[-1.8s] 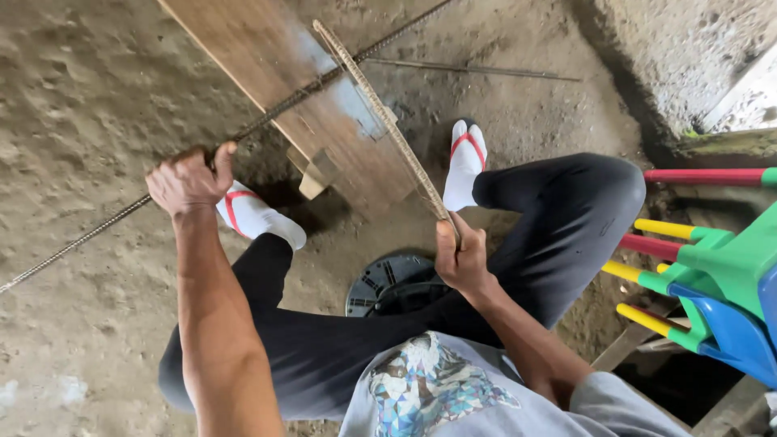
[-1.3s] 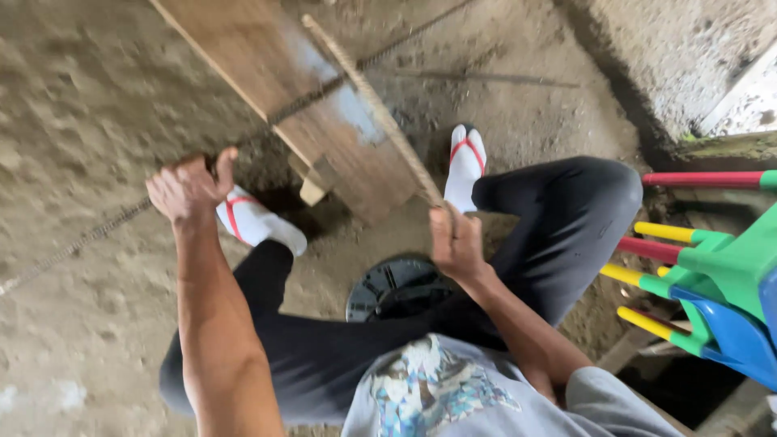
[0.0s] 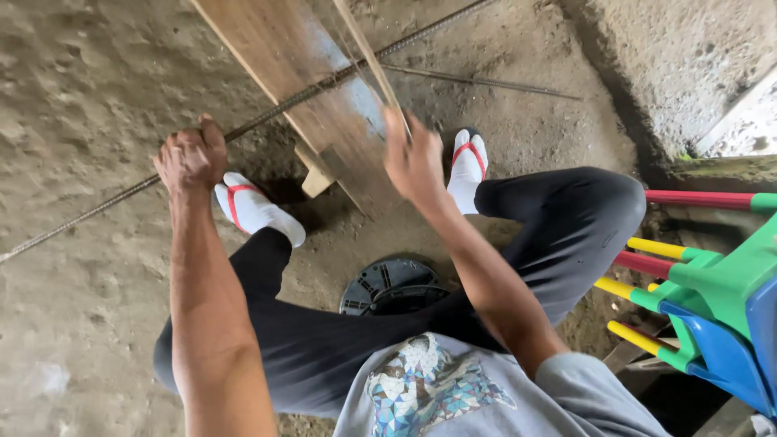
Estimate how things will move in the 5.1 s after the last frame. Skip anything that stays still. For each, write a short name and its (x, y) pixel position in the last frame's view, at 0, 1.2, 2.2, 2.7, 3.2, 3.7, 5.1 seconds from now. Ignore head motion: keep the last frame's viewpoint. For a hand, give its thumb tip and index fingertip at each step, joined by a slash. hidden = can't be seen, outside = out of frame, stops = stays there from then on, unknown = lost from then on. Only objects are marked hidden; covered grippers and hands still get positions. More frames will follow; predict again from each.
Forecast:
hacksaw with bent rebar frame: (363, 46) (377, 87) (371, 58) (365, 42) (368, 43) (367, 51) (399, 107)
right hand: (391, 119)/(383, 137) (424, 190)/(422, 196) (405, 129)/(398, 143) (384, 104)/(381, 124) (387, 96)/(375, 107) (387, 114)/(380, 113) (443, 202)/(442, 228)

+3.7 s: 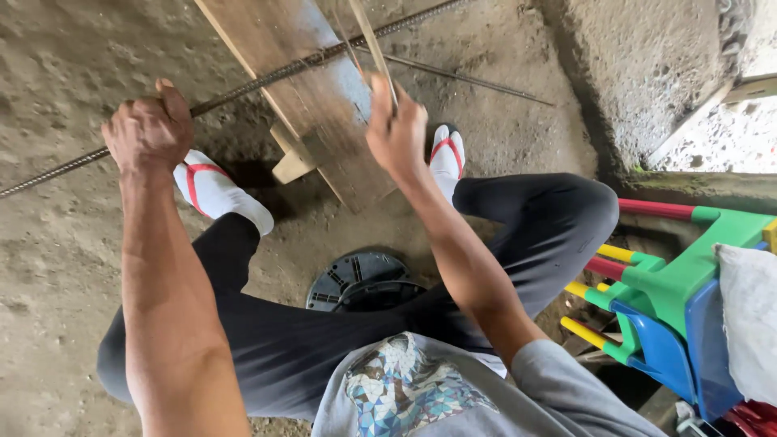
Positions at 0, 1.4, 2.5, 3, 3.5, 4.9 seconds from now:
hacksaw with bent rebar frame: (364, 27) (394, 93) (365, 26) (362, 22) (363, 30) (397, 108)
left hand: (162, 78)/(164, 125) (160, 75)/(158, 121) (210, 98)/(166, 135) (176, 73)/(163, 127) (163, 82)/(167, 129) (160, 85)/(158, 123)
right hand: (382, 99)/(371, 97) (433, 198)/(430, 225) (385, 99)/(371, 105) (374, 79)/(357, 86) (377, 97)/(374, 104) (431, 208)/(423, 204)

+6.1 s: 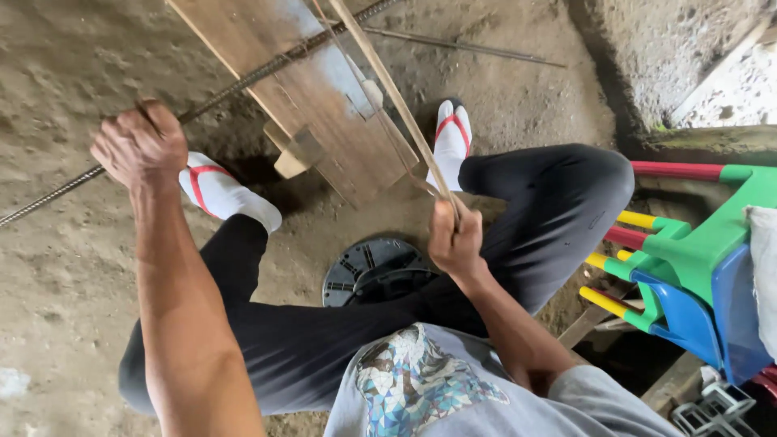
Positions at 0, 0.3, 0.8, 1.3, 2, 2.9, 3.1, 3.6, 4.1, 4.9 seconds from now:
hacksaw with bent rebar frame: (393, 102) (366, 31) (353, 2) outside (350, 50) (344, 12) (354, 70) (347, 45) (349, 35) (381, 95)
left hand: (145, 104)/(140, 121) (143, 104)/(144, 112) (144, 104)/(150, 132) (148, 112)/(152, 135) (140, 110)/(143, 128) (141, 106)/(151, 131) (135, 110)/(135, 130) (139, 100)/(141, 113) (136, 102)/(141, 114) (145, 99)/(154, 129)
right hand: (437, 198)/(438, 214) (389, 105)/(373, 103) (369, 75)/(358, 81) (367, 69)/(356, 87) (407, 163)/(401, 159) (361, 80)/(356, 93) (411, 182)/(412, 180) (399, 146)/(389, 133) (384, 121)/(379, 97) (437, 209)/(442, 230)

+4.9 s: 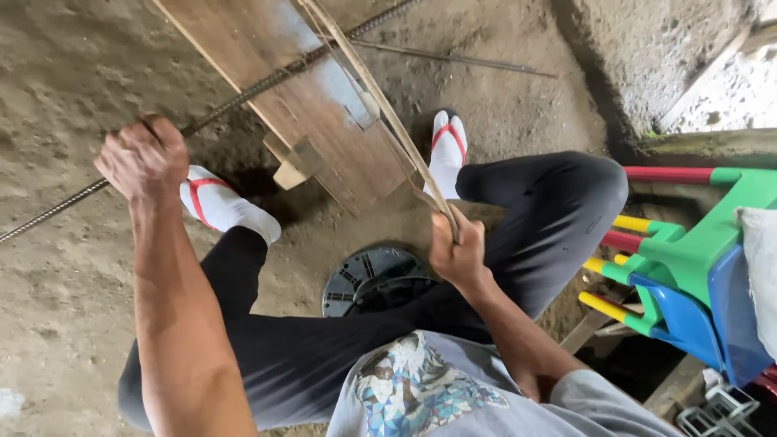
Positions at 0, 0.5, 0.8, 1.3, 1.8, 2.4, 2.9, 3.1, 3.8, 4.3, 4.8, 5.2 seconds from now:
hacksaw with bent rebar frame: (380, 107) (388, 111) (347, 26) (332, 9) (345, 32) (339, 27) (347, 29) (355, 47) (391, 105) (385, 97) (360, 58) (337, 2)
left hand: (145, 117)/(153, 146) (140, 119)/(146, 145) (143, 118)/(153, 141) (144, 119)/(153, 156) (142, 114)/(156, 149) (147, 116)/(161, 152) (145, 112)/(157, 146) (132, 106)/(144, 131) (141, 109)/(154, 144) (146, 121)/(142, 136) (143, 115)/(146, 125) (167, 117)/(164, 117)
right hand: (438, 216)/(443, 238) (443, 220)/(444, 240) (360, 80)/(351, 91) (349, 68)/(339, 81) (373, 108)/(365, 98) (354, 80)/(342, 80) (365, 97)/(358, 87) (399, 151)/(391, 131) (438, 205)/(435, 230) (436, 199)/(429, 207) (419, 180)/(409, 165) (366, 72)/(351, 89)

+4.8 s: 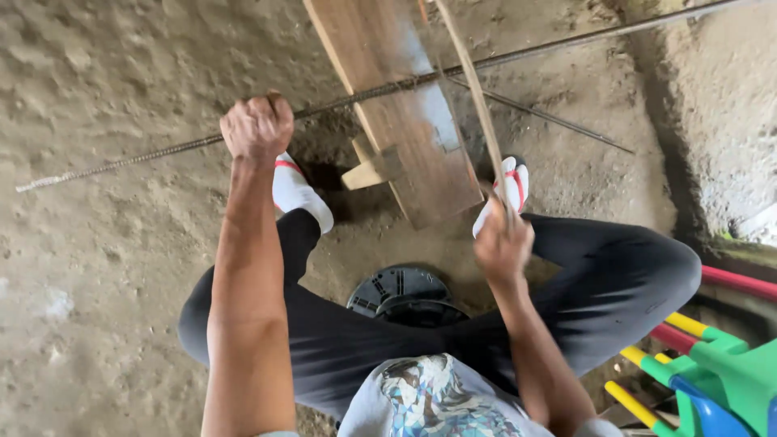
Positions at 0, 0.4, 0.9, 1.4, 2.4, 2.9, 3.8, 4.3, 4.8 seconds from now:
hacksaw with bent rebar frame: (472, 87) (470, 36) (468, 20) (467, 29) (477, 92) (478, 113) (464, 86) (472, 63) (471, 57)
left hand: (271, 90)/(270, 99) (284, 97)/(281, 97) (280, 86)/(286, 115) (279, 85)/(284, 115) (269, 91)/(264, 107) (264, 87)/(259, 114) (262, 85)/(265, 106) (267, 87)/(264, 113) (266, 82)/(263, 113)
right hand: (492, 209)/(486, 193) (476, 100)/(453, 112) (473, 96)/(456, 99) (471, 118)/(455, 123) (489, 210)/(489, 192) (496, 232)/(484, 210) (475, 171)/(467, 153) (470, 112)/(455, 114) (461, 90)/(449, 111)

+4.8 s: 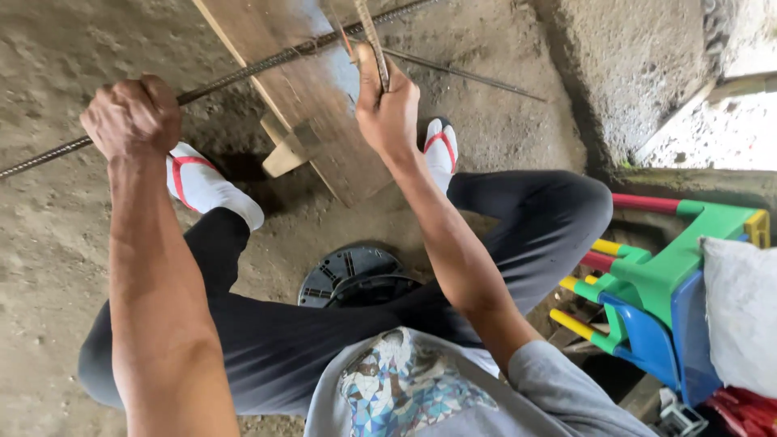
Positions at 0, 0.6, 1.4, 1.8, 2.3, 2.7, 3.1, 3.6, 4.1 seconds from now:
hacksaw with bent rebar frame: (365, 19) (362, 44) (388, 97) (379, 76) (374, 60) (360, 21) (368, 44) (377, 47) (382, 75)
left hand: (141, 75)/(147, 113) (139, 88)/(139, 106) (138, 95)/(149, 118) (130, 89)/(136, 112) (133, 85)/(136, 94) (144, 86)/(144, 111) stops
right hand: (363, 57)/(356, 82) (386, 124)/(380, 115) (423, 198)/(414, 207) (414, 184)/(411, 197) (409, 172)/(401, 156) (361, 68)/(355, 77) (385, 129)/(378, 109) (409, 154)/(405, 134) (420, 187)/(413, 195)

